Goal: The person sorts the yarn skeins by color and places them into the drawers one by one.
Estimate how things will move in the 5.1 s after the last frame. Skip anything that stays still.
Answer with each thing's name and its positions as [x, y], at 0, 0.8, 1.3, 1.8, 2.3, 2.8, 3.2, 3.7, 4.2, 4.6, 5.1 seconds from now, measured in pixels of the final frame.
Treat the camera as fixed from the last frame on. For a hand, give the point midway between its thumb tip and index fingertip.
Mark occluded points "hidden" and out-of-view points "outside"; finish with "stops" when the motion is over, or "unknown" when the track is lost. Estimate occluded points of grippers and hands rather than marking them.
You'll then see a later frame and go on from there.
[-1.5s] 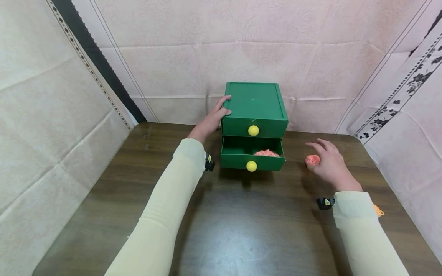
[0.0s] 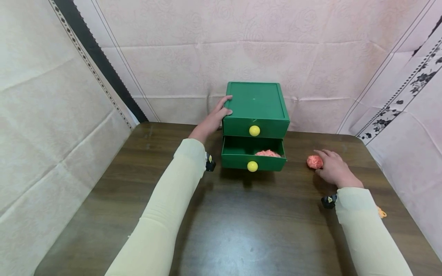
pink yarn skein: [315, 162] [314, 165] [311, 161] [306, 155] [304, 149] [301, 145] [296, 143] [286, 143] [276, 143] [268, 144] [259, 146]
right hand: [315, 161] [315, 162] [313, 159] [310, 154] [307, 148] [304, 144] [299, 142] [290, 142] [279, 142] [270, 143] [260, 145]

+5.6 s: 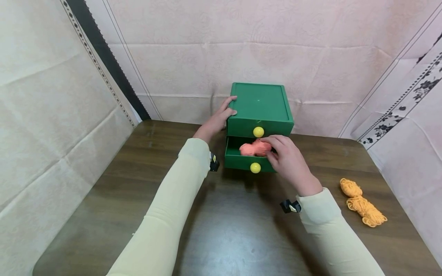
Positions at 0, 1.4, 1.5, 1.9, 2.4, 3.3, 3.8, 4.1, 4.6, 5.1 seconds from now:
green middle drawer with yellow knob: [257, 158] [257, 158] [257, 158] [257, 156] [257, 152] [256, 147] stops
right hand: [262, 148] [251, 171] [251, 171] [251, 169] [252, 162] [251, 154] stops

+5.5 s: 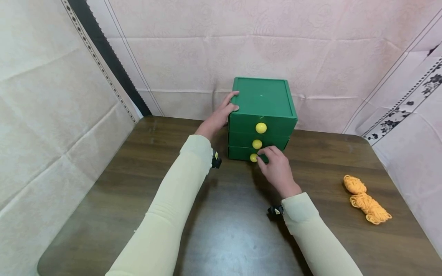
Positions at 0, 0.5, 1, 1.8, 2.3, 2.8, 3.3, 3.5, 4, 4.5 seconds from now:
green bottom drawer with yellow knob: [255, 154] [255, 154] [255, 155] [255, 158] [255, 159] [256, 161] [256, 163] stops
right hand: [256, 156] [251, 160] [250, 160] [250, 164] [250, 168] [250, 172] [250, 175] [250, 176] [250, 180] [250, 180]

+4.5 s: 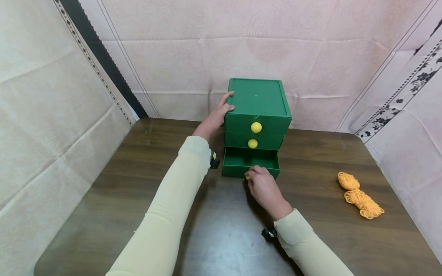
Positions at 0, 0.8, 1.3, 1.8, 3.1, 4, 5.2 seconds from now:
right hand: [246, 179] [245, 179] [245, 181] [245, 183] [264, 173] [305, 162] [333, 168]

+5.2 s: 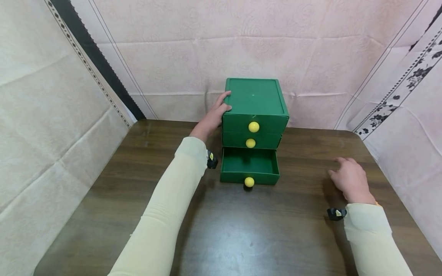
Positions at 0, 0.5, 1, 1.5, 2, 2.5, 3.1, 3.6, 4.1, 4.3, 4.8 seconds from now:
small orange yarn skein: hidden hidden [340, 175] [333, 173] [324, 169] [313, 166] [302, 165] [297, 162] [286, 160] [281, 159] [272, 160]
right hand: [331, 166] [334, 169] [337, 173] [329, 173] [318, 169] [307, 167] [296, 165] [290, 162] [281, 159] [276, 159] [266, 160]

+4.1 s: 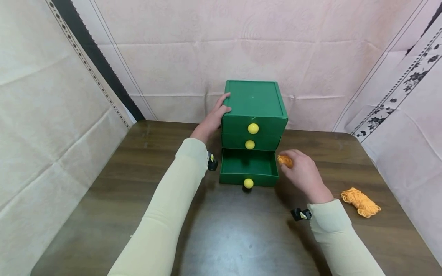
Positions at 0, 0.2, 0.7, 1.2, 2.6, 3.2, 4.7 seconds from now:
small orange yarn skein: [285, 161] [280, 161] [271, 162] [267, 164] [263, 171] stops
right hand: [280, 160] [275, 160] [265, 161] [261, 163] [280, 163] [293, 166] [325, 176]

